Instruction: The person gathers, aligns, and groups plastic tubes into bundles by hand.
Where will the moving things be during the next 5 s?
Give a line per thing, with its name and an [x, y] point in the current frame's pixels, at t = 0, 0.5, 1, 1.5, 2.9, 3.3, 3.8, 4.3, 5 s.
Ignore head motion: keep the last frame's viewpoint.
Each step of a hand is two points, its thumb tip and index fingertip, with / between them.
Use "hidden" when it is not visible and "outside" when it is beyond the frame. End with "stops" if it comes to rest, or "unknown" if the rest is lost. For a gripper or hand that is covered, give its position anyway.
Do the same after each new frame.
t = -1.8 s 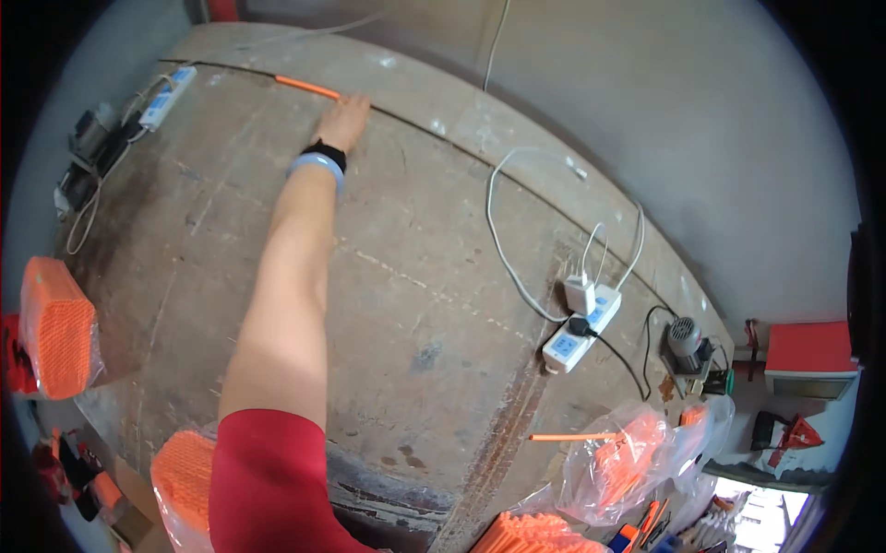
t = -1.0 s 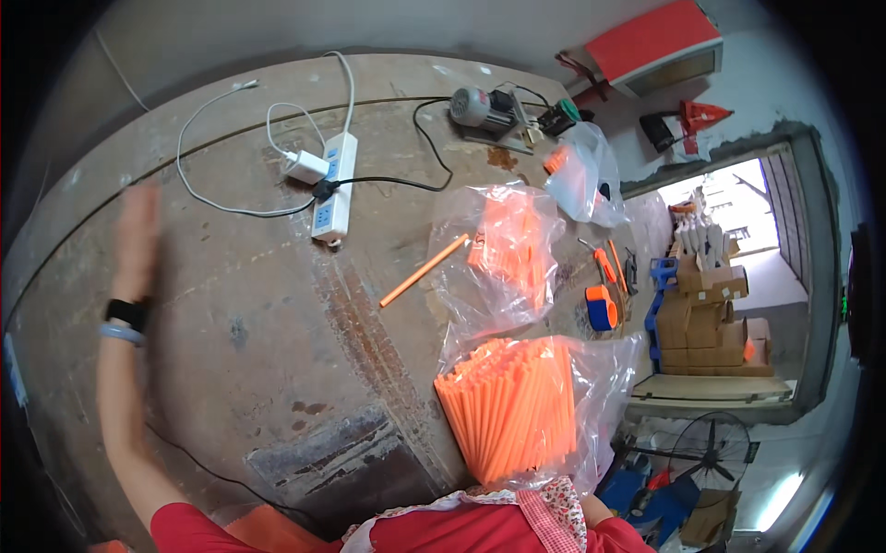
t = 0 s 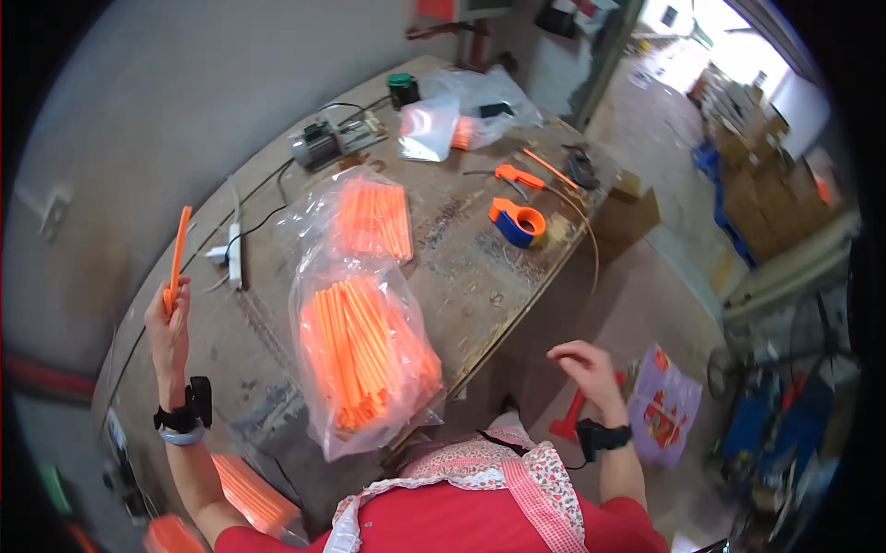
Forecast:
orange plastic tube: hidden [492, 343] [491, 294] [488, 245] hidden hidden hidden hidden hidden
orange plastic tube: [177, 257] [502, 246] [296, 223] [518, 189] hidden hidden hidden hidden hidden
smaller clear bag of orange tubes: [365, 221] [365, 221] [363, 225] [424, 175] [426, 222] [428, 216] [473, 165] stops
bundle of orange tubes: hidden hidden hidden hidden hidden [419, 211] [546, 164] [516, 197] [371, 181]
left hand: [177, 290]/[180, 281] [505, 286]/[494, 270] [320, 234]/[291, 240] [500, 214]/[497, 203] [440, 233]/[413, 202] [437, 219]/[407, 204] [551, 164]/[524, 158] [532, 191]/[513, 185] [350, 167]/[344, 170]
right hand: [564, 360]/[557, 351] [812, 342]/[825, 346] [663, 261]/[649, 241] [516, 133]/[493, 113] [486, 194]/[477, 196] [479, 191]/[470, 191] [520, 131]/[489, 112] [504, 152]/[492, 145] [531, 188]/[525, 185]

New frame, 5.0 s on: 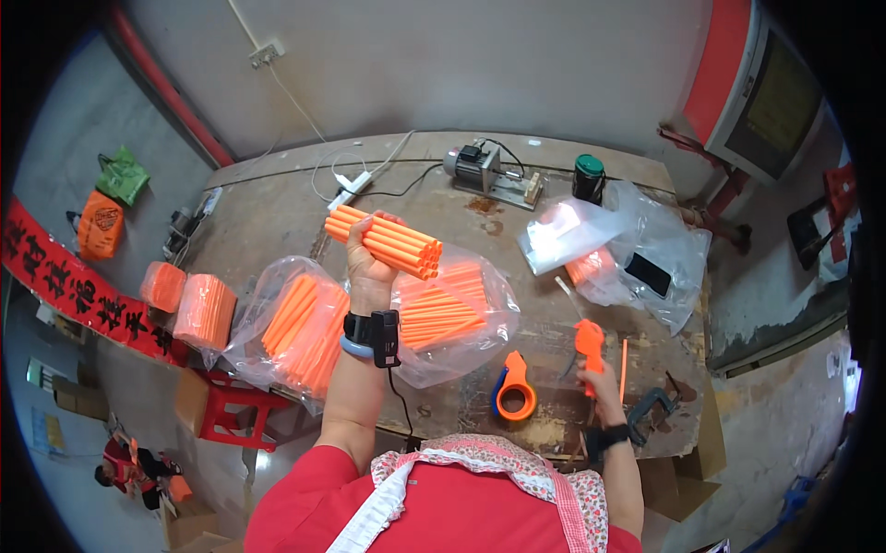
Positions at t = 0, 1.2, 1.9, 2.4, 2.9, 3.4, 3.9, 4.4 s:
bundle of orange tubes: [383, 241] [384, 214] [430, 213] [436, 226] [452, 256] [444, 387] [474, 412] [477, 414]
orange air blow gun: [590, 347] [542, 387] [598, 405] [610, 406] [595, 405] [593, 347] [597, 354] [597, 354]
left hand: [369, 218]/[376, 215] [363, 192]/[369, 194] [433, 209]/[443, 190] [442, 224]/[459, 207] [440, 272]/[443, 235] [469, 412]/[454, 380] [478, 443]/[474, 414] [477, 445]/[474, 418]
right hand: [579, 375]/[580, 367] [528, 423]/[533, 381] [576, 437]/[583, 398] [584, 438]/[587, 401] [580, 437]/[570, 414] [588, 345]/[603, 321] [479, 423]/[457, 384] [485, 426]/[457, 385]

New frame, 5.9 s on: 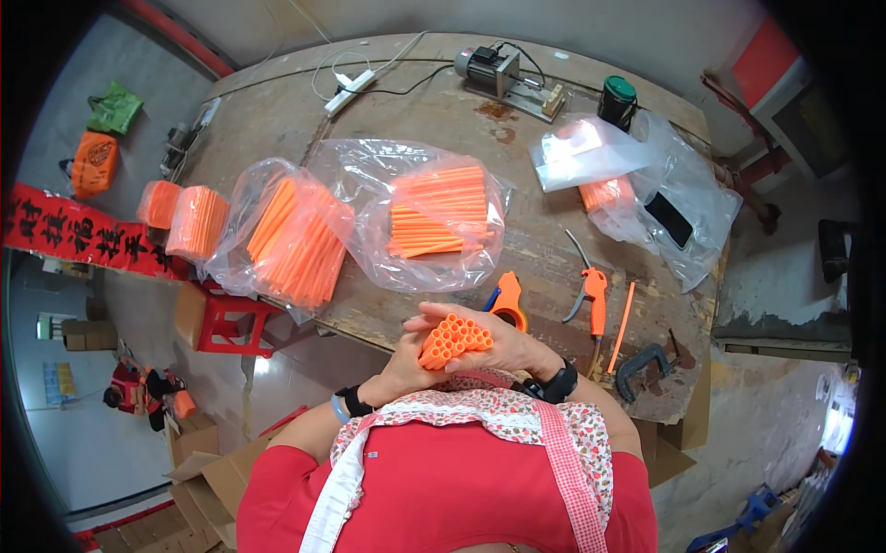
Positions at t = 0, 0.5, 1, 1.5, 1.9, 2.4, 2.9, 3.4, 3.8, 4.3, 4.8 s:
bundle of orange tubes: [453, 341] [455, 340] [452, 321] [490, 300] [474, 321] [472, 327] [477, 320] [485, 325] [480, 317] [459, 314] [469, 320]
left hand: [454, 370]/[456, 333] [457, 367]/[461, 333] [462, 339]/[475, 308] [416, 234]/[477, 290] [480, 337]/[487, 297] [485, 344]/[490, 306] [488, 344]/[489, 304] [492, 359]/[498, 304] [491, 345]/[489, 293] [473, 337]/[486, 290] [472, 351]/[492, 315]
right hand: [450, 369]/[420, 306] [454, 365]/[425, 305] [481, 327]/[455, 289] [486, 367]/[482, 321] [473, 375]/[457, 340] [470, 351]/[464, 330] [468, 355]/[460, 327] [466, 360]/[455, 334] [470, 360]/[456, 333] [489, 300]/[477, 269] [474, 298]/[458, 281]

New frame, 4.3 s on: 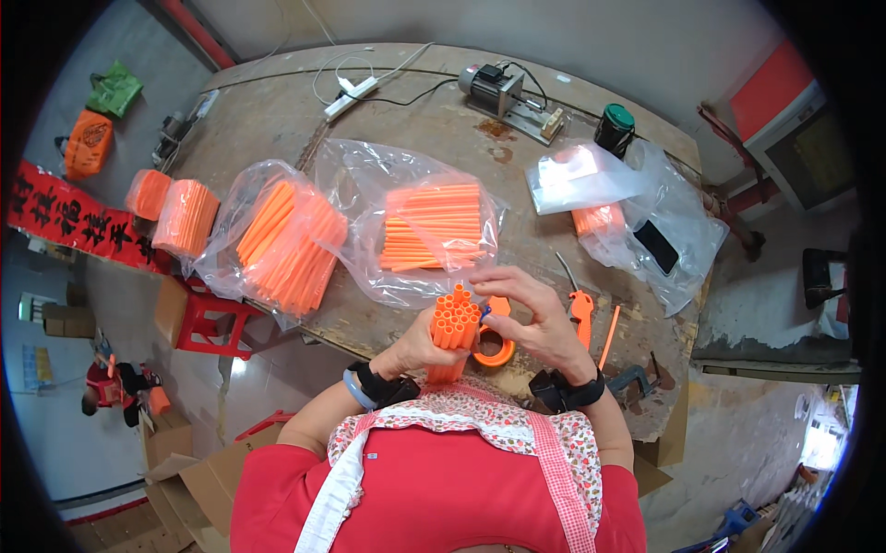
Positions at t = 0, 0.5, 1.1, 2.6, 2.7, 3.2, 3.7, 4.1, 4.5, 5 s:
bundle of orange tubes: [453, 332] [464, 338] [490, 352] [448, 337] [445, 335] [412, 331] [410, 337] [426, 341] [419, 342] [409, 336]
orange plastic tube: hidden hidden hidden [614, 332] [591, 331] stops
left hand: [466, 354]/[480, 309] [464, 369]/[485, 334] [471, 381]/[489, 361] [453, 366]/[457, 322] [453, 362]/[454, 320] [436, 341]/[446, 301] [430, 349]/[440, 304] [441, 360]/[444, 319] [436, 364]/[438, 326] [425, 352]/[417, 315]
right hand: [487, 321]/[478, 290] [473, 318]/[457, 300] [506, 345]/[510, 329] [628, 298]/[630, 296] [625, 294]/[629, 289] [472, 329]/[467, 310] [464, 329]/[461, 314] [459, 340]/[447, 316] [463, 327]/[464, 284] [505, 333]/[506, 309]

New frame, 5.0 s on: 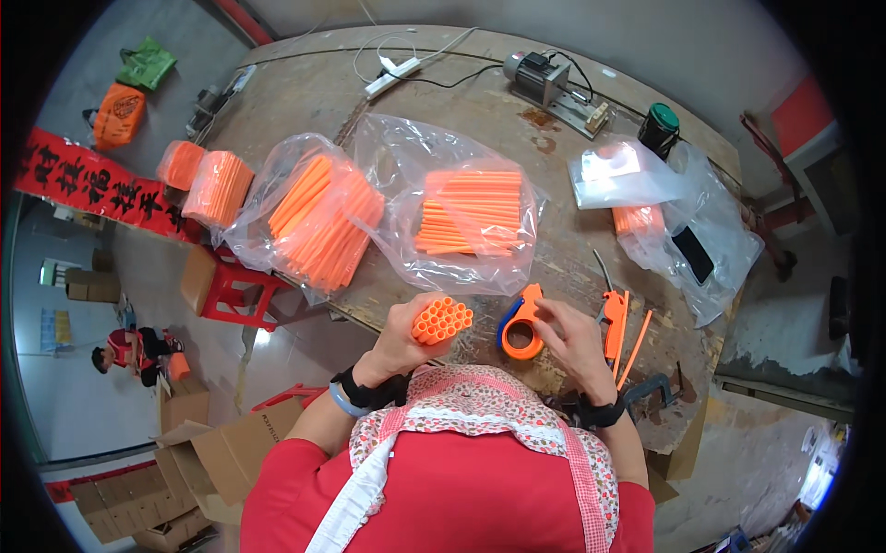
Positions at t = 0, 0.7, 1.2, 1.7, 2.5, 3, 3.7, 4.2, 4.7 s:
smaller clear bag of orange tubes: [462, 210] [462, 210] [462, 210] [462, 210] [462, 210] [463, 223] [477, 180] [479, 163] [479, 163]
bundle of orange tubes: [439, 322] [430, 316] [406, 290] [361, 224] [327, 208] hidden hidden hidden hidden
orange air blow gun: [612, 317] [611, 313] [633, 315] [583, 370] [586, 370] [575, 362] [565, 363] [595, 394] [590, 393]
left hand: [454, 339]/[450, 301] [445, 331]/[438, 296] [430, 301]/[424, 261] [403, 215]/[415, 191] [398, 204]/[397, 201] [479, 195]/[485, 175] [469, 178]/[480, 158] [493, 161]/[517, 143] [507, 189]/[527, 180]
right hand: [537, 327]/[540, 302] [611, 317]/[625, 297] [623, 328]/[625, 302] [560, 382]/[564, 355] [556, 390]/[560, 366] [553, 384]/[553, 361] [540, 386]/[536, 369] [572, 408]/[581, 384] [579, 403]/[584, 381]

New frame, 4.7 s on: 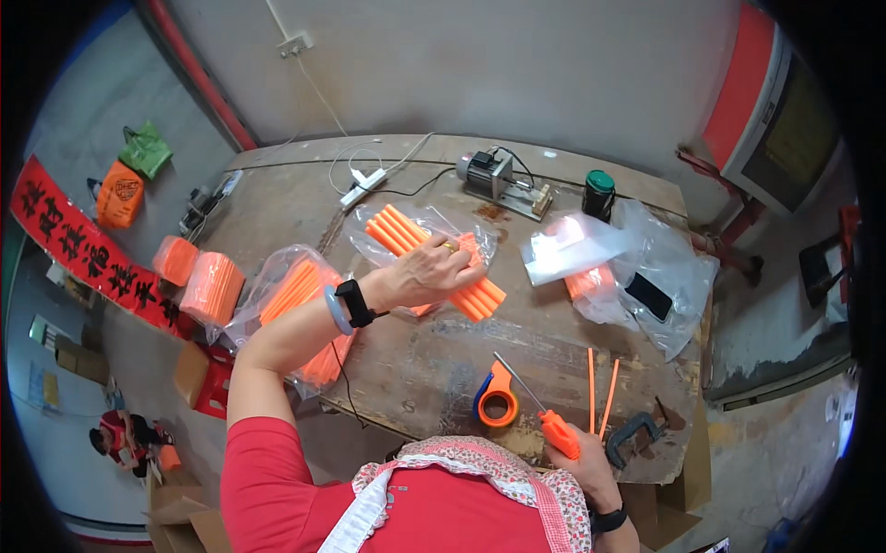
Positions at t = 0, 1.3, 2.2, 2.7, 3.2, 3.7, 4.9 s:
orange air blow gun: [559, 433] [549, 412] [572, 405] [566, 362] [559, 351] [567, 356] [567, 356]
bundle of orange tubes: [436, 263] [403, 259] [427, 261] [445, 346] [428, 364] [469, 391] [471, 388]
left hand: [457, 278]/[471, 267] [373, 229]/[381, 230] [449, 266]/[458, 246] [457, 367]/[456, 336] [451, 378]/[448, 357] [471, 431]/[484, 391] [469, 407]/[476, 381]
right hand: [554, 446]/[555, 426] [535, 438]/[533, 416] [561, 427]/[556, 398] [558, 382]/[552, 370] [551, 355]/[568, 331] [462, 410]/[451, 370] [466, 409]/[454, 369]

